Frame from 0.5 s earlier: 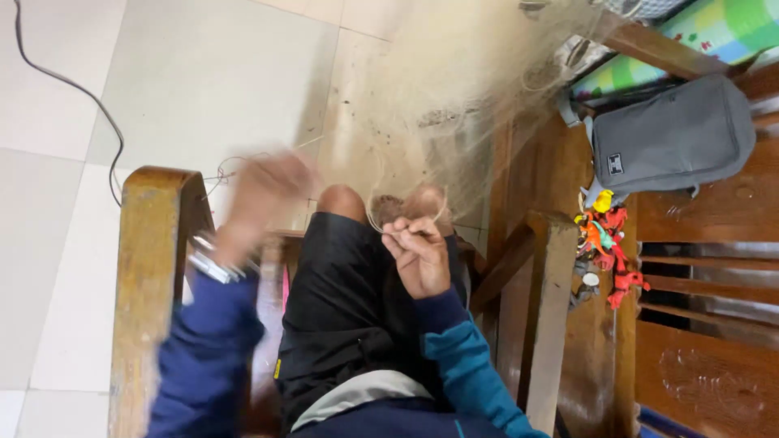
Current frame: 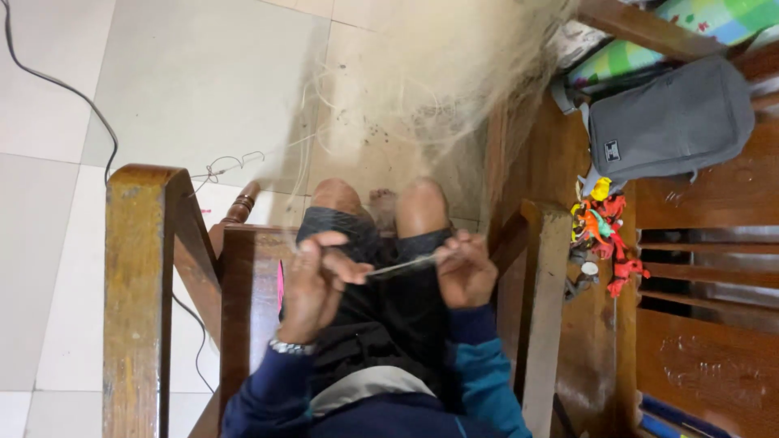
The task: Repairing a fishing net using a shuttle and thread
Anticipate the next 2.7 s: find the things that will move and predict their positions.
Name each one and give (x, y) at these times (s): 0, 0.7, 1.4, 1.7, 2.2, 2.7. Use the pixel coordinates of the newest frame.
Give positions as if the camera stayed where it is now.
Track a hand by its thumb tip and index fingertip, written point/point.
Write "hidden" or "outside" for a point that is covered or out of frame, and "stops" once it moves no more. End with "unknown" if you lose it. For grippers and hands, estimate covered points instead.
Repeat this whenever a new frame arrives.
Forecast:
pale mesh fishing net: (432, 116) (423, 139) (414, 149) (418, 146) (411, 145) (408, 143)
left hand: (305, 245)/(340, 238) (260, 263)/(287, 255) (249, 264)/(274, 259) (238, 260)/(262, 250) (236, 272)/(254, 255) (196, 271)/(219, 252)
right hand: (461, 249)/(472, 251) (491, 302)/(502, 304) (497, 305)/(509, 313) (495, 302)/(508, 308) (502, 302)/(509, 311) (496, 295)/(508, 304)

